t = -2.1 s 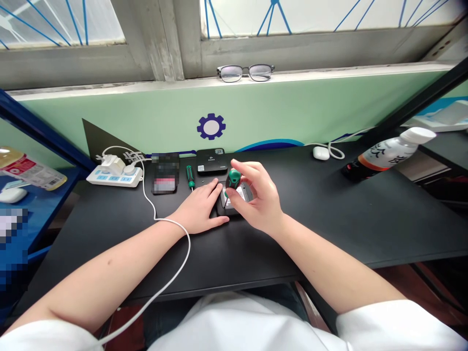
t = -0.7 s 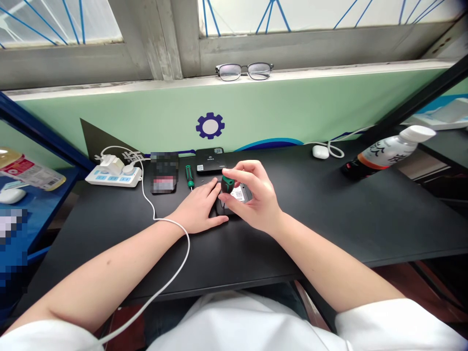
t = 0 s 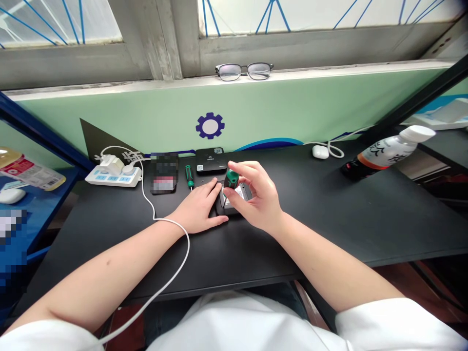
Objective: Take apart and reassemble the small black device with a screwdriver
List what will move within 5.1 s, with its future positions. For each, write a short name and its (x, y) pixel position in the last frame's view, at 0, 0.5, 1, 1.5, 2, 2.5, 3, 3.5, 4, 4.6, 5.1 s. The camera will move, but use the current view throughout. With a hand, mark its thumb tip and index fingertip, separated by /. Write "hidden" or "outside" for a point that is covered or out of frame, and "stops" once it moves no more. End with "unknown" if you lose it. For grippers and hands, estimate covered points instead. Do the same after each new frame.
green and black screwdriver: (230, 181) (236, 179) (242, 173) (253, 165) (258, 157) (254, 161) (253, 163) (254, 161) (258, 162) (255, 161) (253, 163)
left hand: (226, 218)/(228, 188) (225, 219)/(227, 183) (214, 194)/(213, 200) (206, 190)/(206, 182) (221, 211)/(224, 189) (223, 215)/(227, 196) (224, 214)/(230, 199) (219, 202)/(218, 186) (214, 197)/(215, 185) stops
right hand: (226, 189)/(224, 166) (233, 184)/(235, 162) (239, 180)/(249, 158) (245, 171)/(255, 150) (252, 159)/(259, 141) (252, 165)/(250, 148) (259, 164)/(249, 153) (256, 156)/(250, 149) (247, 162)/(259, 153) (248, 161)/(255, 153) (266, 155)/(248, 151)

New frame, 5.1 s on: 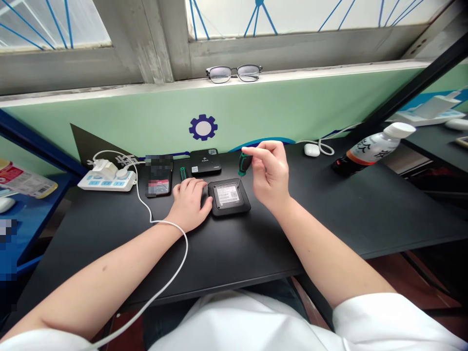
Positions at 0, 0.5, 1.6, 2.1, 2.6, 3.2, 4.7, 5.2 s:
green and black screwdriver: (245, 164) (247, 161) (248, 159) (246, 158) (238, 165) (253, 156) (259, 171) (259, 171)
green and black screwdriver: (183, 175) (183, 175) (183, 175) (183, 175) (183, 175) (183, 175) (165, 169) (170, 168)
left hand: (208, 197)/(208, 187) (208, 197)/(208, 186) (208, 197)/(208, 187) (210, 197)/(210, 189) (206, 192)/(207, 193) (190, 186)/(190, 172) (184, 168)/(179, 168) (183, 169)/(180, 168)
right hand: (257, 156)/(240, 152) (245, 162)/(241, 149) (242, 161)/(248, 146) (245, 161)/(257, 145) (236, 169)/(250, 154) (249, 156)/(261, 142) (216, 217)/(205, 181) (216, 218)/(205, 182)

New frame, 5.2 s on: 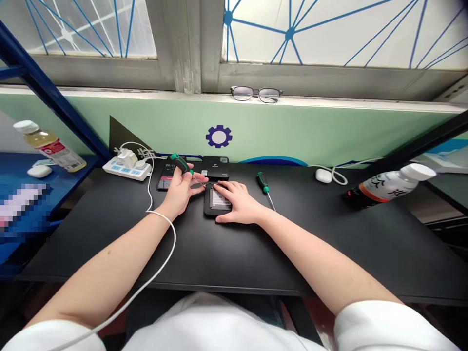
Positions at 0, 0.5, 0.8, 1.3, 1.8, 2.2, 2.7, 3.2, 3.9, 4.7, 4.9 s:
green and black screwdriver: (184, 166) (187, 166) (191, 168) (181, 165) (184, 166) (183, 165) (177, 168) (176, 168) (176, 169) stops

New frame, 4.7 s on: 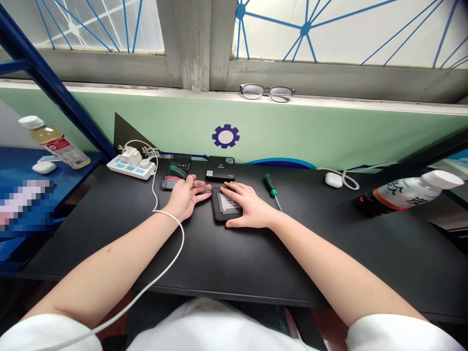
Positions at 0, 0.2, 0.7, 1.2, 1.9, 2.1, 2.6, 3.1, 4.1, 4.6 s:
green and black screwdriver: (181, 173) (182, 172) (184, 171) (184, 169) (188, 170) (189, 170) (192, 171) (193, 175) (199, 180) (199, 180)
black device cover with label: (228, 203) (228, 203) (229, 203) (229, 203) (229, 203) (229, 203) (229, 202) (229, 202) (234, 195) (229, 209)
left hand: (195, 172)/(195, 177) (195, 173)/(195, 177) (197, 172)/(196, 176) (198, 170)/(197, 176) (202, 173)/(199, 180) (202, 174)/(200, 180) (203, 176)/(201, 181) (206, 179)/(203, 184) (223, 201)/(217, 183) (228, 236)/(226, 179)

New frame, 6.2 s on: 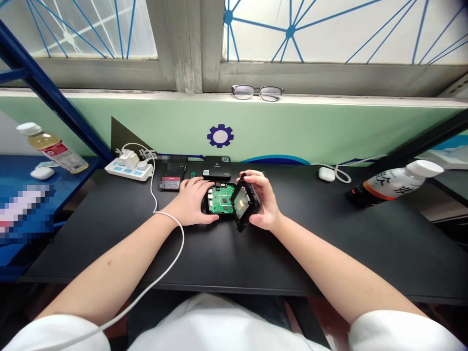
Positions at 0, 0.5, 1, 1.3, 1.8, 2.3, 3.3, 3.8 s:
black device cover with label: (244, 202) (229, 233) (224, 236) (221, 234) (222, 234) stops
green circuit board: (222, 199) (222, 196) (223, 195) (223, 193) (223, 193) (224, 193) (227, 196) (231, 200)
left hand: (216, 217)/(216, 185) (213, 213)/(213, 186) (213, 208)/(214, 181) (214, 204)/(213, 181) (212, 204)/(213, 180) (212, 203)/(212, 179) (214, 202)/(215, 182) (208, 190)/(214, 191)
right hand: (250, 221)/(242, 180) (232, 264)/(225, 217) (230, 270)/(222, 226) (225, 259)/(222, 227) (231, 257)/(220, 222) (231, 248)/(218, 219) (216, 189)/(216, 188) (254, 177)/(257, 173)

